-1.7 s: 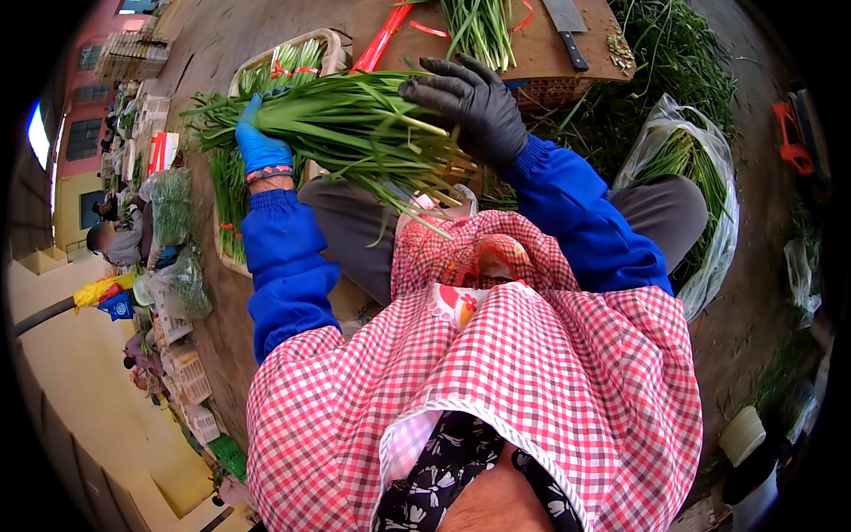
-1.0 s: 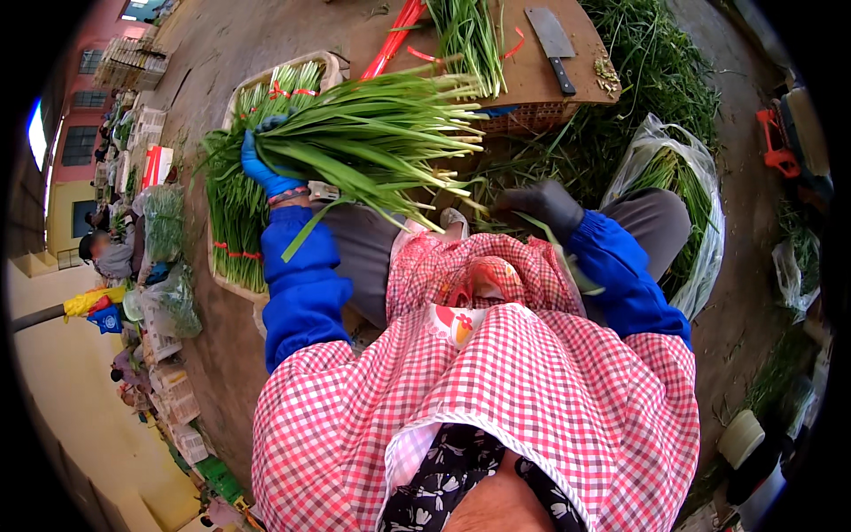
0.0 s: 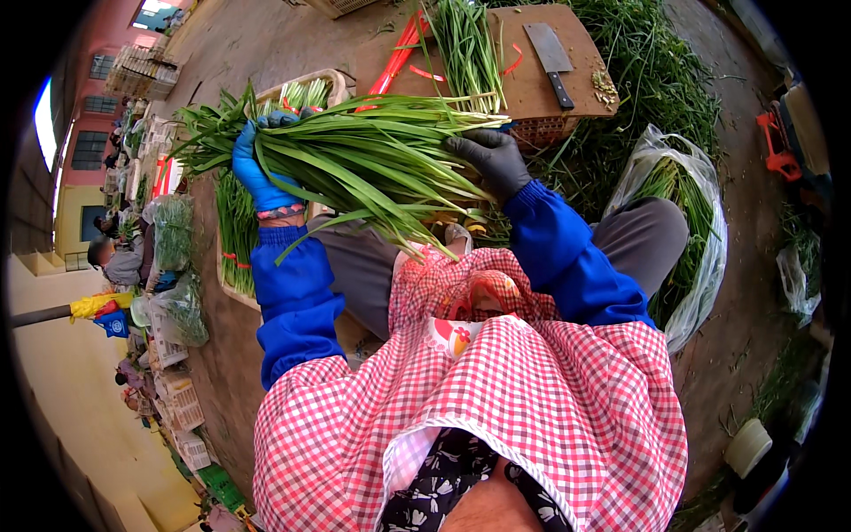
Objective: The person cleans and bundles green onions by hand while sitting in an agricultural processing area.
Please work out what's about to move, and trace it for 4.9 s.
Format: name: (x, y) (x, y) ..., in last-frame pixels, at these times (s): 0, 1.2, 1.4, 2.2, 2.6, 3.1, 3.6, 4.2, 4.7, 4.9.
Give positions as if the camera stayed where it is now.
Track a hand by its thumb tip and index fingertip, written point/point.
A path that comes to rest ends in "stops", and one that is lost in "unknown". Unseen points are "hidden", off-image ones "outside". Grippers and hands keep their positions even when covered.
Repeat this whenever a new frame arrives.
large loose bunch of green onions: (348, 153) (334, 162) (336, 164) (333, 169) (340, 169) (317, 161) (321, 154) (341, 138) (339, 145) (349, 137)
left hand: (248, 127)/(264, 121) (228, 137)/(245, 138) (233, 140)/(249, 139) (244, 143)/(258, 138) (262, 130)/(280, 130) (215, 156)/(232, 142) (228, 147)/(245, 133) (244, 134)/(251, 122) (245, 154)/(254, 140) (256, 146)/(265, 132)
right hand: (451, 145)/(448, 143) (455, 165)/(447, 147) (457, 152)/(452, 140) (463, 166)/(463, 140) (434, 155)/(433, 157) (528, 192)/(518, 174) (497, 183)/(496, 188) (457, 144)/(457, 128) (471, 178)/(467, 148) (432, 170)/(433, 150)

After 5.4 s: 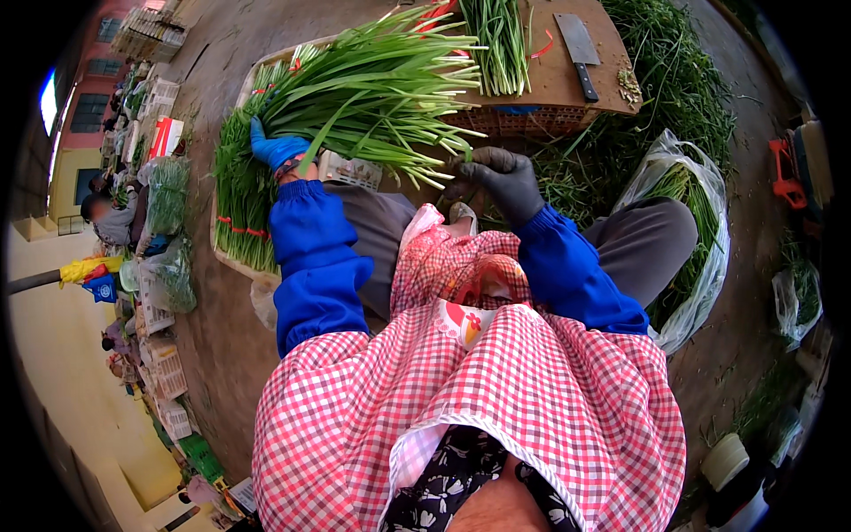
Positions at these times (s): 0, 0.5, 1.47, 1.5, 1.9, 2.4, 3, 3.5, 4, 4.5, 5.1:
large loose bunch of green onions: (356, 96) (337, 100) (344, 106) (346, 104) (338, 102) (344, 102) (335, 99) (335, 96) (349, 106) (343, 100) (344, 99)
left hand: (253, 115)/(267, 97) (235, 125)/(248, 105) (243, 124)/(257, 108) (243, 125)/(256, 108) (241, 137)/(254, 119) (247, 132)/(261, 114) (236, 133)/(250, 117) (237, 135)/(250, 121) (245, 136)/(260, 115) (239, 126)/(256, 106) (238, 133)/(252, 110)
right hand: (465, 172)/(457, 166) (490, 167)/(490, 145) (456, 183)/(457, 164) (450, 177)/(450, 164) (482, 178)/(470, 177) (423, 171)/(413, 165) (475, 177)/(466, 172) (454, 161)/(440, 166) (502, 250)/(495, 264) (490, 130)/(487, 117) (522, 166)/(516, 156)

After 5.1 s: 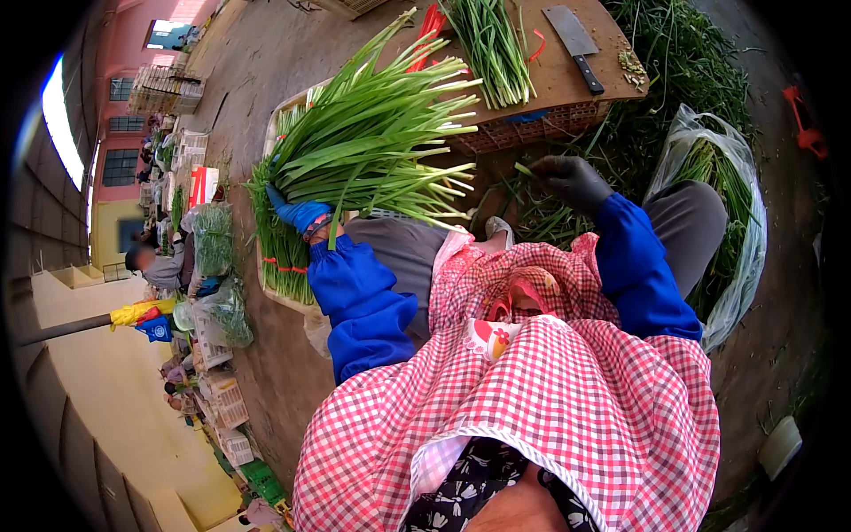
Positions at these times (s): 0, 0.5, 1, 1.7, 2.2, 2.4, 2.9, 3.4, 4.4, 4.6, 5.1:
large loose bunch of green onions: (359, 136) (382, 130) (392, 138) (385, 144) (376, 151) (379, 149) (368, 161) (372, 171) (367, 191) (369, 200) (360, 227)
left hand: (266, 182)/(276, 159) (270, 161)/(282, 137) (290, 161)/(300, 138) (286, 165)/(297, 140) (272, 171)/(283, 156) (271, 167)/(284, 150) (261, 177)/(283, 151) (257, 159)/(270, 161) (237, 179)/(250, 185) (240, 200)/(249, 205) (231, 237)/(231, 242)
right hand: (534, 175)/(529, 165) (477, 130)/(467, 123) (501, 132)/(490, 125) (478, 194)/(470, 194) (500, 163)/(493, 139) (483, 161)/(475, 141) (535, 152)/(528, 133) (510, 126)/(491, 117) (567, 142)/(556, 143) (515, 170)/(508, 167) (543, 181)/(537, 191)

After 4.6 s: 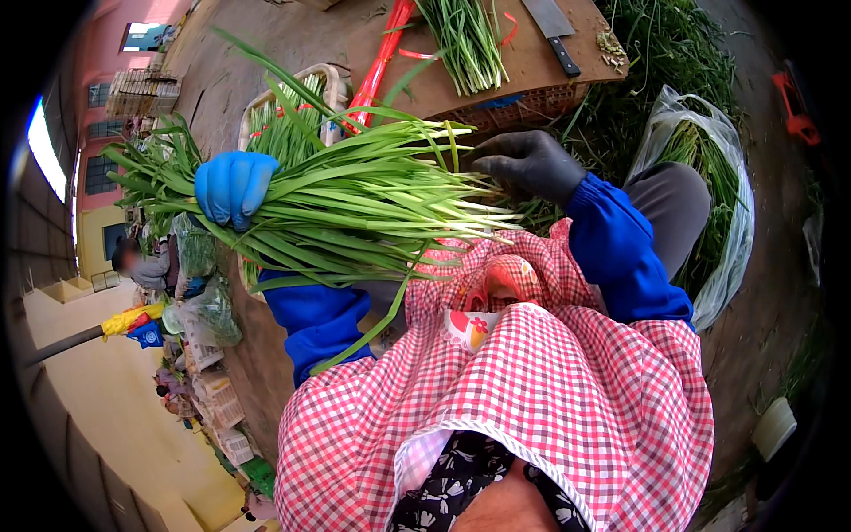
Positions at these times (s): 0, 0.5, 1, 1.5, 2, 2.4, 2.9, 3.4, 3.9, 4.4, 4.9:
large loose bunch of green onions: (332, 199) (325, 228) (327, 229) (317, 229) (319, 223) (312, 238) (308, 238) (310, 232) (311, 227) (325, 158) (335, 152)
left hand: (205, 210)/(214, 214) (200, 248)/(201, 253) (196, 259)/(198, 260) (188, 266)/(186, 269) (182, 278)/(177, 279) (187, 270)/(178, 273) (185, 272)/(171, 272) unknown
right hand: (485, 158)/(478, 156) (516, 168)/(511, 178) (471, 158)/(456, 143) (506, 211)/(484, 163) (514, 204)/(504, 190) (517, 207)/(509, 197) (476, 217)/(472, 206) (469, 222)/(456, 194) (459, 219)/(443, 209) (492, 153)/(482, 130) (515, 116)/(507, 110)

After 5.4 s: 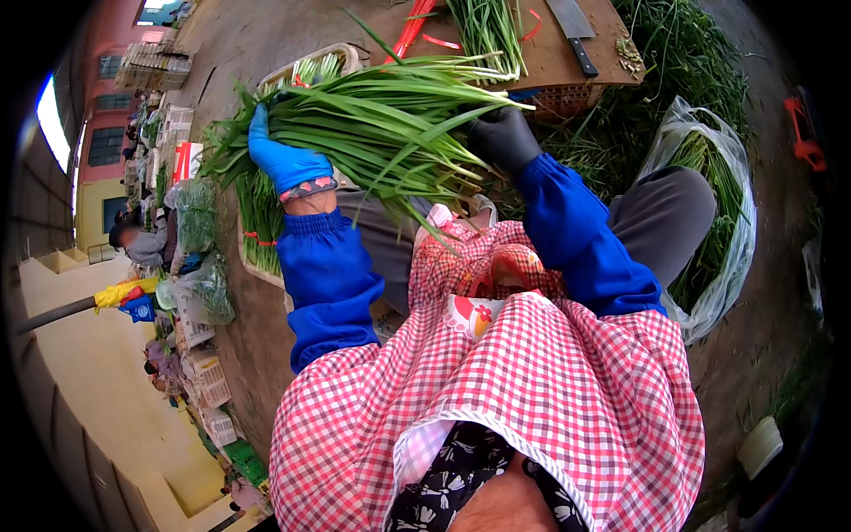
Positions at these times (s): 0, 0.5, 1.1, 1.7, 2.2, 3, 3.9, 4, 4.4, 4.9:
large loose bunch of green onions: (366, 126) (347, 126) (376, 110) (354, 103) (353, 104) (351, 96) (357, 95) (360, 91) (343, 84) (357, 81)
left hand: (256, 116)/(270, 97) (232, 125)/(246, 107) (256, 86)/(267, 69) (250, 107)/(260, 89) (244, 121)/(250, 100) (234, 105)/(244, 90) (240, 104)/(249, 89) (236, 102)/(246, 86) (214, 84)/(228, 63) (230, 87)/(244, 66)
right hand: (460, 120)/(459, 118) (553, 164)/(547, 161) (486, 128)/(476, 129) (466, 163)/(450, 149) (550, 182)/(545, 174) (485, 161)/(479, 162) (484, 174)/(473, 176) (464, 171)/(454, 171) (453, 159)/(449, 157) (490, 202)/(476, 198)

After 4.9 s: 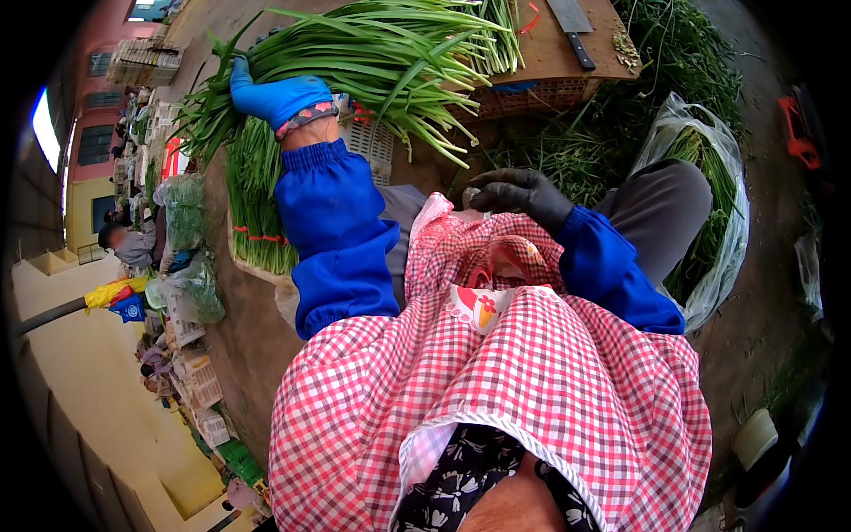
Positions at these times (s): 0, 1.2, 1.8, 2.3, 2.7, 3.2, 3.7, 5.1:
large loose bunch of green onions: (366, 60) (555, 154) (564, 121) (483, 152) (515, 160) (517, 136) (537, 171) (647, 169)
left hand: (236, 58)/(252, 39) (543, 216)/(579, 215) (409, 89)/(441, 60) (466, 107)/(511, 92) (455, 119)/(485, 109) (515, 113)/(511, 92) (536, 164)/(547, 138) (434, 123)/(459, 120)
right hand: (493, 189)/(479, 184) (607, 126)/(560, 101) (594, 144)/(541, 122) (496, 186)/(499, 180) (580, 120)/(562, 86) (500, 89)/(514, 36) (523, 138)/(515, 102) (704, 69)/(708, 59)

